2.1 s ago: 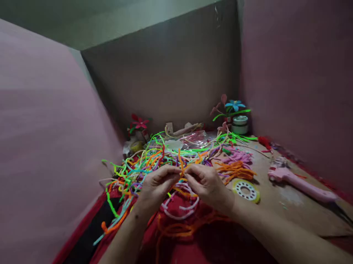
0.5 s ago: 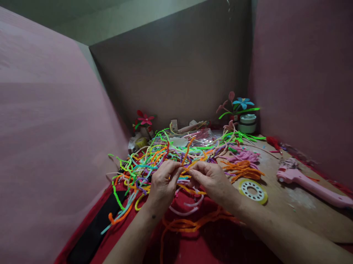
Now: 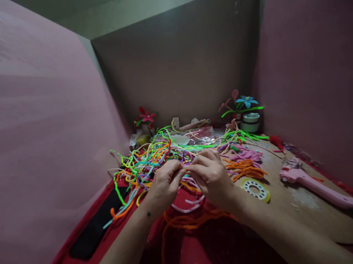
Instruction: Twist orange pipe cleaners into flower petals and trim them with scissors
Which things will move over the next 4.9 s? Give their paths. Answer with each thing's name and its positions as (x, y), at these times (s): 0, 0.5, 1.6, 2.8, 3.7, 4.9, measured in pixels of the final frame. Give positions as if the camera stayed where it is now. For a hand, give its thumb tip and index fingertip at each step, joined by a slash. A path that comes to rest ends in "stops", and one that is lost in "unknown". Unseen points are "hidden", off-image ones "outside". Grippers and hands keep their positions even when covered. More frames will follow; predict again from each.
orange pipe cleaner: (186, 172) (187, 171) (189, 172) (200, 164) (192, 167) (194, 165)
left hand: (186, 169)/(184, 179) (189, 167)/(188, 177) (191, 166)/(187, 178) (201, 182)/(209, 181) (191, 174)/(193, 177) (191, 180)/(200, 176)
right hand: (189, 170)/(185, 171) (188, 171)/(191, 179) (187, 177)/(191, 191) (198, 164)/(199, 164) (198, 173)/(202, 178) (196, 171)/(194, 176)

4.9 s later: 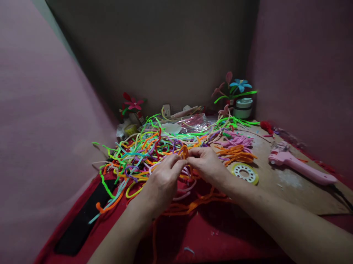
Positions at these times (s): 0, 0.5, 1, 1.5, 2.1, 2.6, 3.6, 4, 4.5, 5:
orange pipe cleaner: (184, 154) (184, 153) (182, 155) (182, 155) (188, 155) (186, 156) (177, 148) (178, 149) (180, 150) (180, 152)
left hand: (180, 169)/(190, 165) (180, 165)/(180, 148) (183, 166)/(181, 167) (183, 167)/(183, 168) (187, 166)/(184, 159) (186, 158)/(185, 165) (178, 153)/(175, 155) (179, 155)/(177, 156) (182, 157)/(181, 158) (180, 159)/(181, 159)
right hand: (186, 160)/(184, 165) (185, 160)/(185, 167) (184, 163)/(180, 166) (182, 162)/(180, 163) (186, 154)/(190, 159) (185, 151)/(186, 156) (181, 162)/(183, 161) (186, 148)/(190, 150) (187, 154)/(188, 157) (186, 160)/(187, 165)

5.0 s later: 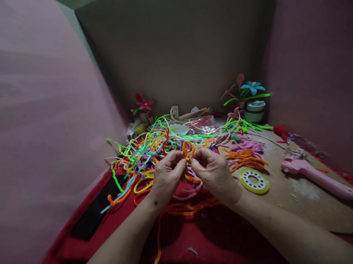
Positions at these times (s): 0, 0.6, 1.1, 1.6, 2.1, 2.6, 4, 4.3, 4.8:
left hand: (187, 160)/(188, 160) (190, 163)/(193, 161) (194, 162)/(191, 165) (188, 161)/(185, 167) (191, 162)/(191, 159) (194, 165)/(190, 171) (190, 159)/(191, 161) (187, 161)/(189, 162) (188, 160)/(189, 157)
right hand: (193, 160)/(194, 166) (190, 160)/(193, 163) (191, 153)/(191, 158) (194, 150)/(195, 153) (191, 153)/(192, 159) (191, 152)/(193, 159) (190, 164)/(191, 166) (190, 165)/(191, 165) (187, 166)/(188, 172)

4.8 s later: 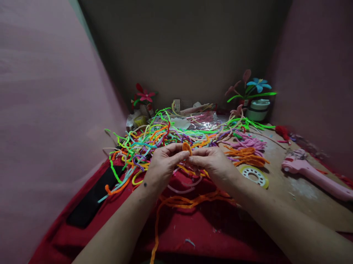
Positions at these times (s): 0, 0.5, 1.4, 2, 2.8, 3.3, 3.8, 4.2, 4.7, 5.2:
orange pipe cleaner: (187, 150) (186, 153) (188, 157) (188, 154) (189, 155) (188, 158) (194, 146) (197, 145) (208, 137) (210, 143)
left hand: (191, 153)/(191, 151) (191, 158)/(192, 160) (189, 150)/(188, 153) (190, 154)/(188, 158) (193, 158)/(187, 159) (191, 152)/(192, 159) (194, 154)/(192, 162) (192, 153)/(190, 163) (211, 146)/(211, 152) (214, 154)/(212, 155)
right hand: (188, 160)/(189, 165) (188, 168)/(194, 174) (186, 164)/(192, 170) (187, 161)/(194, 167) (188, 165)/(194, 171) (185, 165)/(195, 171) (192, 153)/(200, 161) (194, 150)/(204, 158) (203, 141)/(206, 144) (207, 146)/(210, 153)

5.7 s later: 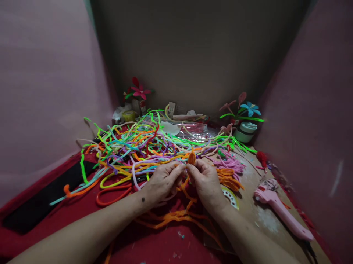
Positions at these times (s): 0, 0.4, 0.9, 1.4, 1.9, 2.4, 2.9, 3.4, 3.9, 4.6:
orange pipe cleaner: (191, 160) (191, 161) (193, 160) (194, 158) (185, 160) (184, 161) (177, 162) (178, 164) (181, 166) (188, 159)
left hand: (185, 166)/(182, 179) (176, 158)/(180, 171) (193, 179)/(187, 183) (193, 182)/(186, 184) (182, 161)/(180, 165) (181, 161)/(182, 161) (183, 169)/(182, 170) (183, 170)/(180, 170) (182, 163)/(179, 165) (183, 167)/(183, 166)
right hand: (186, 165)/(189, 172) (187, 165)/(186, 168) (186, 164)/(188, 169) (189, 162)/(189, 167) (185, 168)/(183, 171) (182, 168)/(183, 171) (179, 174)/(179, 179) (180, 174)/(181, 180) (182, 172)/(184, 180) (187, 166)/(187, 170)

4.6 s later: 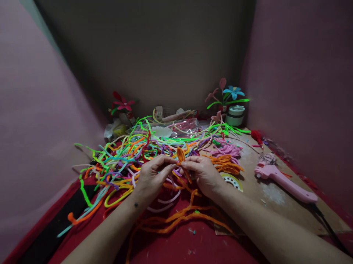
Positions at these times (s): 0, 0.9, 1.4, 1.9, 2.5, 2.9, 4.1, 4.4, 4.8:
orange pipe cleaner: (181, 157) (182, 158) (179, 161) (175, 164) (179, 166) (184, 170) (181, 168) stops
left hand: (177, 166)/(178, 165) (181, 168)/(181, 165) (180, 166)/(177, 174) (181, 168)/(181, 174) (183, 171)/(179, 178) (185, 174)/(185, 183) (185, 172)/(182, 181) (183, 170)/(183, 177) (184, 172)/(182, 181)
right hand: (181, 164)/(182, 168) (178, 165)/(176, 165) (182, 159)/(182, 163) (177, 165)/(180, 174) (182, 159)/(183, 167) (184, 158)/(191, 166) (185, 154)/(190, 166) (178, 166)/(183, 170) (185, 156)/(184, 164)

